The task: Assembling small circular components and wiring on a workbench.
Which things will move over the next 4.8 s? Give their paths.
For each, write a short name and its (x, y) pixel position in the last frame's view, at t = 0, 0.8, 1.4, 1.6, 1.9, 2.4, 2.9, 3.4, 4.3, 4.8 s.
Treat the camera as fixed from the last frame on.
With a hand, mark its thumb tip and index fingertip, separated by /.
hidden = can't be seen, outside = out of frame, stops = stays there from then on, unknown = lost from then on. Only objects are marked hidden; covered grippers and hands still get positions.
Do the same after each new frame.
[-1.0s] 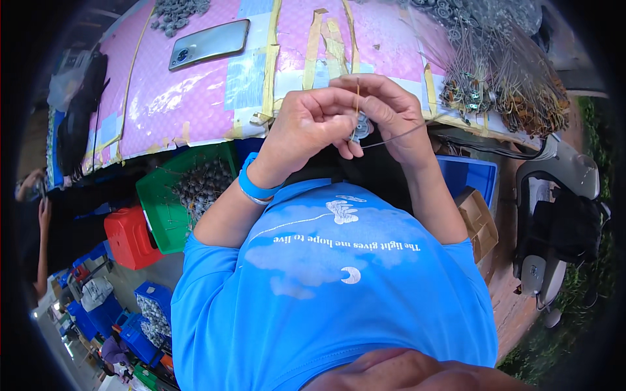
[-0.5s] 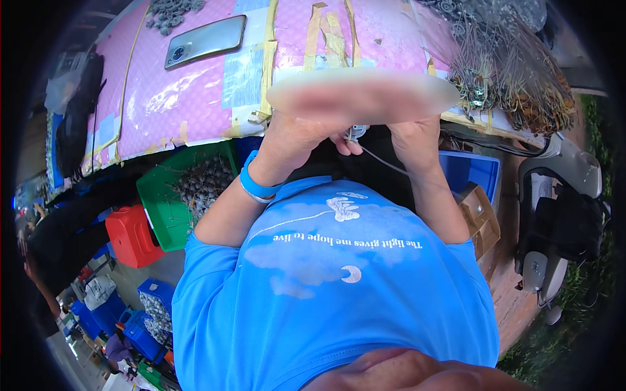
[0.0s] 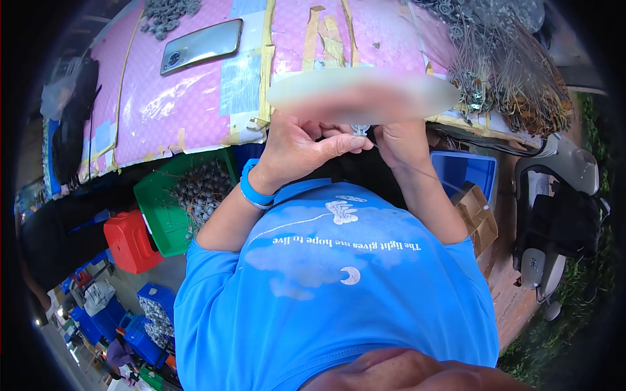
grey round housing with attached wires: (360, 128) (342, 113) (340, 122) (335, 114) (327, 111) (339, 115) (358, 108) (351, 99) (337, 136) (242, 168)
small grey round cap: hidden hidden hidden (376, 20) (346, 59) (345, 114) (359, 105) (353, 96) (339, 135) (242, 166)
left hand: (360, 142)/(362, 102) (346, 132)/(346, 97) (346, 138)/(343, 105) (340, 131)/(337, 99) (335, 125)/(326, 92) (341, 127)/(335, 98) (348, 123)/(356, 85) (356, 117)/(347, 80) (329, 148)/(329, 131) (234, 181)/(233, 164)
right hand: (361, 88)/(354, 94) (398, 3)/outside (386, 10)/(388, 4) (379, 24)/(385, 20) (361, 66)/(356, 48) (354, 123)/(350, 105) (373, 104)/(356, 89) (368, 95)/(356, 79) (353, 141)/(345, 119) (296, 150)/(279, 135)

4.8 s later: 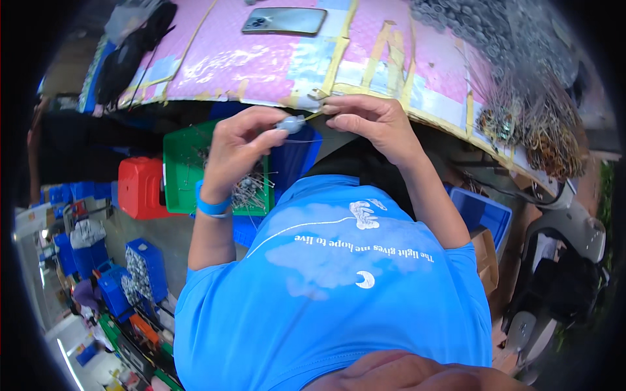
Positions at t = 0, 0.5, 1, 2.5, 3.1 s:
thin grey wire with yellow and white leads: hidden hidden hidden (405, 79) (402, 96)
left hand: (279, 134)/(283, 119) (204, 142)/(189, 123) outside (389, 79)/(397, 64) (380, 58)/(391, 55)
right hand: (344, 122)/(333, 107) (482, 121)/(490, 107) (492, 110)/(494, 103) (411, 83)/(407, 81) (406, 103)/(404, 99)

